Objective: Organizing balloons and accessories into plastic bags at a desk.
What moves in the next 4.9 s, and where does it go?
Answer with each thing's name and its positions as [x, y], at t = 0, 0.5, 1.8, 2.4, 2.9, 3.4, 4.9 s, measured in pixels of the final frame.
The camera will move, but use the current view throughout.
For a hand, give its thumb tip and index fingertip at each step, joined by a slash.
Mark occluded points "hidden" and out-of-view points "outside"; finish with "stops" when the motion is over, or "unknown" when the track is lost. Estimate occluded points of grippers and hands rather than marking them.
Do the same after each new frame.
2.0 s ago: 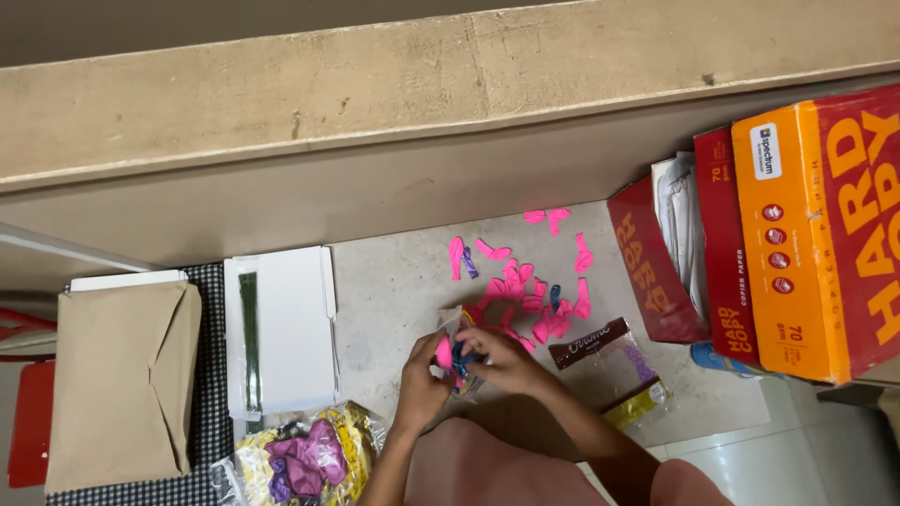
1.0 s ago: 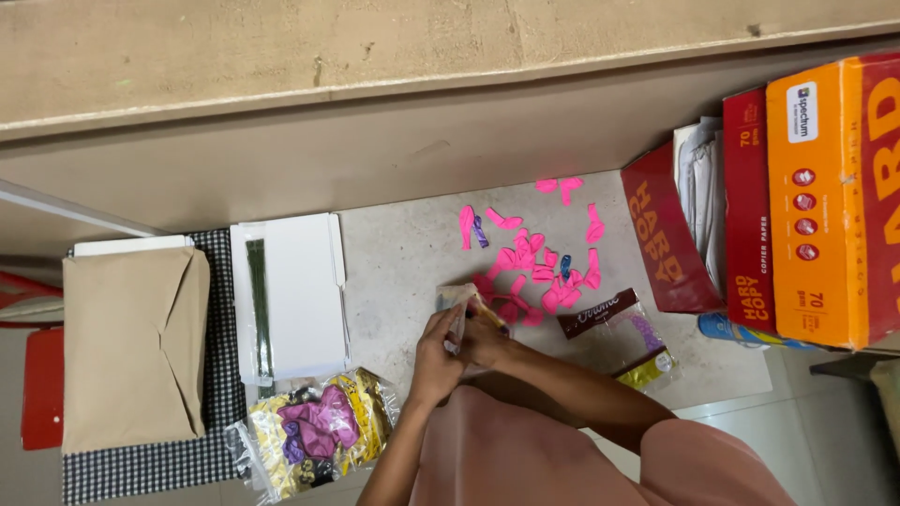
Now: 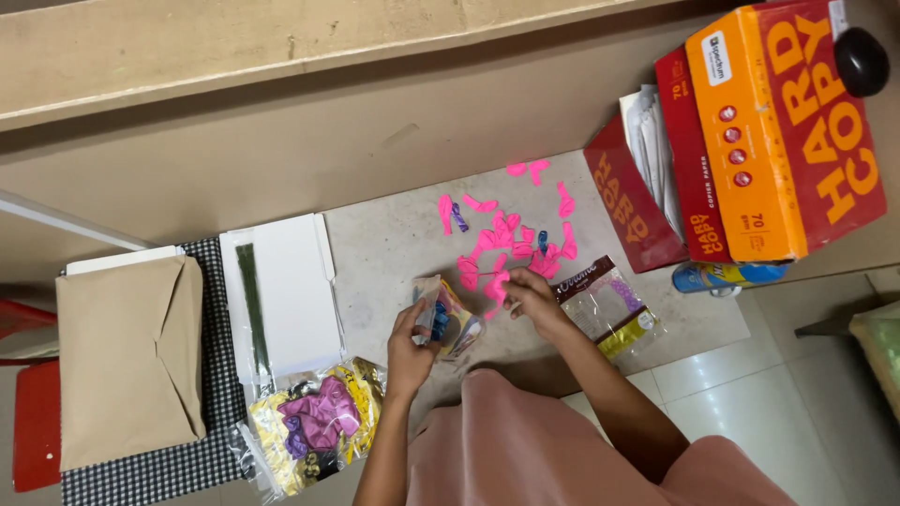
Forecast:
printed bag of blue balloons: [443, 319] [445, 318] [476, 316] [470, 329] [442, 326] [434, 326] [464, 341]
purple balloon: [458, 216] [458, 216] [458, 216] [458, 216] [458, 216] [461, 230] [506, 250]
blue balloon: [543, 242] [543, 242] [504, 292] hidden hidden hidden hidden
left hand: [437, 344]/[426, 298] [436, 347]/[424, 301] [467, 343]/[452, 295] [456, 357]/[444, 307] [428, 358]/[412, 308] [414, 356]/[403, 305] [441, 353]/[419, 331]
right hand: [503, 285]/[503, 285] [533, 277]/[532, 273] [501, 292]/[504, 286] [494, 288]/[496, 286] [458, 243]/[466, 234] [472, 243]/[477, 241] [484, 318]/[485, 315]

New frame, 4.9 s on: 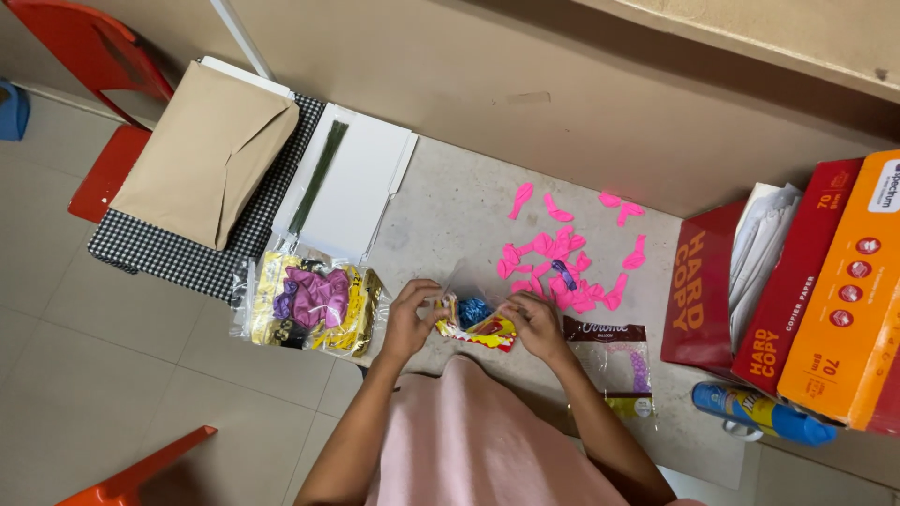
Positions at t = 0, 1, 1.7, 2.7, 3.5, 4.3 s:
printed bag of blue balloons: [475, 318] [476, 322] [442, 318] [421, 272] [435, 266] [435, 266]
clear bag of purple balloons: [312, 298] [312, 298] [312, 298] [312, 298] [317, 280] [334, 298]
left hand: [449, 314]/[441, 284] [426, 305]/[434, 304] [406, 320]/[405, 303] [383, 331]/[385, 318] [251, 290]/[254, 287] [339, 299]/[320, 304]
right hand: [505, 309]/[507, 307] [530, 298]/[523, 297] [484, 297]/[479, 288] [466, 322]/[455, 309] [423, 328]/[420, 304] [356, 304]/[355, 306]

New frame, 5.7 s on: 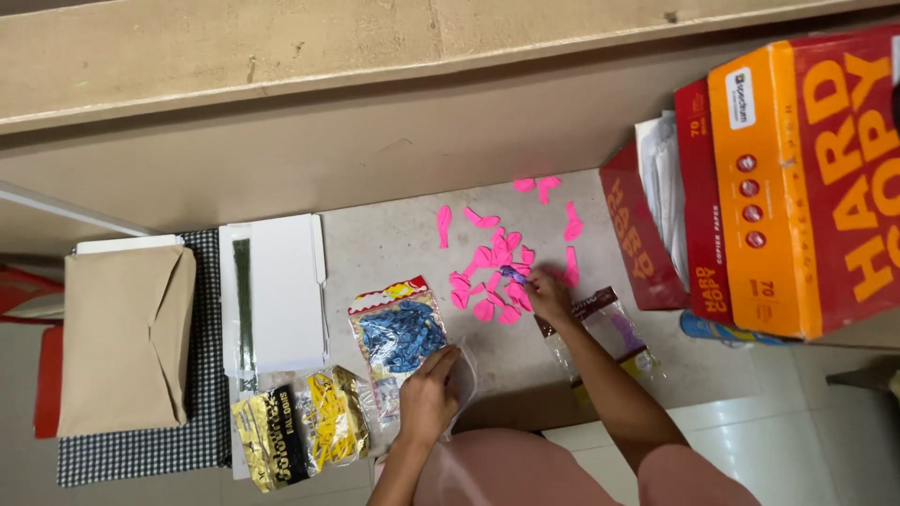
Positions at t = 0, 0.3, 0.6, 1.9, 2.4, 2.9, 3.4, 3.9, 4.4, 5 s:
printed bag of blue balloons: [401, 337] [401, 337] [401, 337] [401, 337] [401, 337] [401, 337] [401, 337] [406, 335] [413, 337] [410, 375]
clear bag of purple balloons: [456, 387] [451, 371] [449, 370] [324, 489] [265, 472] [309, 429] [305, 419] stops
gold and black bag of yellow balloons: [301, 427] [301, 427] [301, 427] [301, 427] [301, 427] [305, 409] [299, 412] [282, 426] stops
purple balloon: [513, 274] [512, 275] [511, 295] hidden hidden hidden hidden hidden hidden hidden
left hand: [447, 383]/[455, 349] [455, 385]/[450, 340] [450, 381]/[447, 332] [343, 474]/[368, 431] [296, 456]/[290, 428] [266, 412]/[264, 397] [259, 407]/[243, 391] [262, 430]/[238, 412] [403, 409]/[381, 379] [370, 402]/[355, 386]
right hand: [522, 286]/[526, 280] [522, 286]/[528, 281] [515, 299]/[523, 298] [383, 433]/[374, 412] [322, 414]/[324, 410] [381, 395]/[387, 381] [359, 449]/[374, 445] [399, 382]/[405, 374] [466, 380]/[476, 365] [472, 353]/[476, 329]

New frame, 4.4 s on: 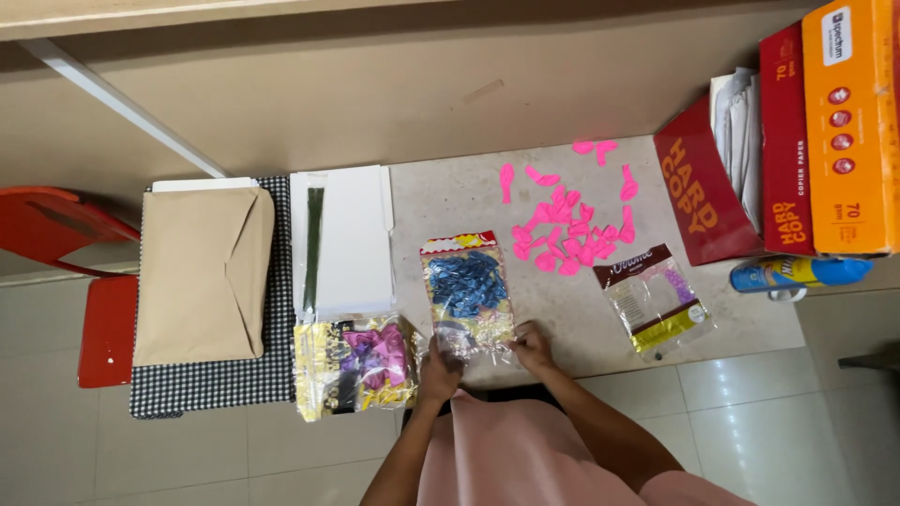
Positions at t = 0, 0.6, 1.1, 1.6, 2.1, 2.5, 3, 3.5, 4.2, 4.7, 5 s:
printed bag of blue balloons: [468, 292] [501, 295] [521, 308] [454, 356] [374, 340] stops
clear Chrome bag with brown header: [652, 299] [652, 299] [652, 299] [652, 299] [652, 299] [652, 299] [652, 299] [655, 294] [644, 340] [632, 307] [621, 296]
left hand: [456, 362]/[434, 334] [453, 330]/[438, 314] [456, 330]/[453, 333] [405, 369]/[405, 359] [325, 333]/[318, 325] [322, 374]/[331, 368] [302, 364]/[302, 378] [404, 320]/[394, 304] [579, 330]/[565, 315] [572, 325]/[571, 325] [577, 318]/[574, 314]
right hand: [509, 343]/[518, 330] [549, 288]/[553, 265] [580, 274]/[577, 272] [484, 313]/[485, 310] [417, 369]/[403, 358] [333, 417]/[326, 392] [448, 387]/[451, 380] [628, 335]/[647, 339] [658, 396]/[651, 389] [657, 344]/[647, 339] [625, 334]/[629, 320]

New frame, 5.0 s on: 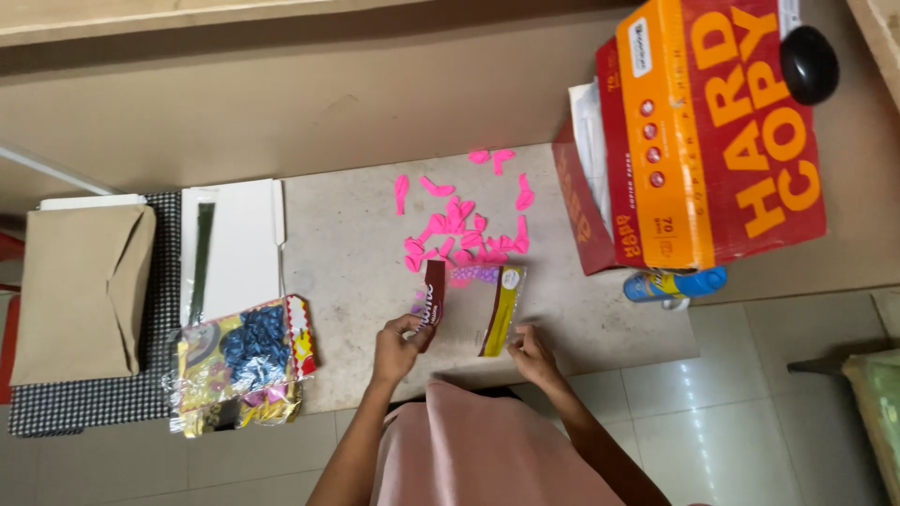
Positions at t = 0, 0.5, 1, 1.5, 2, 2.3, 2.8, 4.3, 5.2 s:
clear Chrome bag with brown header: [470, 309] [396, 327] [335, 355] [340, 336] [370, 315] [390, 297] [396, 272] [368, 280] [360, 267]
handful of pink balloons: [485, 250] [485, 250] [485, 250] [485, 250] [441, 285] [462, 270] [421, 310] hidden hidden
left hand: [429, 332]/[426, 328] [398, 386]/[401, 364] [307, 369]/[319, 332] [352, 358]/[359, 315] [375, 344]/[378, 304] [389, 325]/[392, 284] [417, 312]/[409, 269] [366, 309]/[357, 265] [365, 305]/[352, 263]
right hand: [507, 346]/[516, 331] [406, 367]/[414, 335] [379, 365]/[387, 357] [481, 272]/[499, 257] [449, 297]/[446, 285] [463, 267]/[460, 264] [431, 321]/[424, 310] [419, 200]/[415, 194] [455, 259]/[457, 241]

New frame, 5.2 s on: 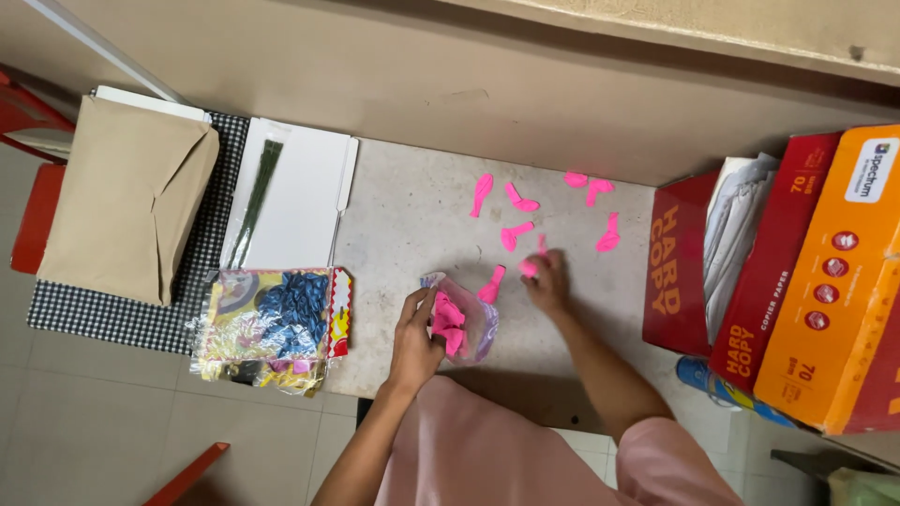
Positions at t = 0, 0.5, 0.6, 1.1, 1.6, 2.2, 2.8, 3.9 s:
clear Chrome bag with brown header: [458, 319] [464, 316] [466, 316] [464, 314] [458, 323] [451, 311] [451, 297] [460, 312]
pink balloon: [481, 193] [481, 193] [481, 193] [481, 193] [481, 193] [481, 193] [481, 193] [494, 254]
pink balloon: [520, 200] [520, 200] [520, 200] [520, 200] [520, 200] [520, 200] [510, 247] hidden
pink balloon: [515, 235] [515, 235] [515, 235] [515, 235] [515, 235] [515, 235] [494, 266] hidden
left hand: [437, 339]/[434, 288] [438, 333]/[439, 283] [439, 334]/[438, 283] [442, 331]/[441, 280] [435, 329]/[431, 282] [428, 325]/[422, 276] [431, 314]/[426, 266] [439, 327]/[439, 278]
right hand: [522, 281]/[529, 263] [503, 304]/[503, 290] [510, 299]/[507, 293] [496, 290]/[492, 282] [531, 270]/[534, 267] [497, 230]/[518, 180] [483, 266]/[479, 259] [492, 251]/[491, 248]

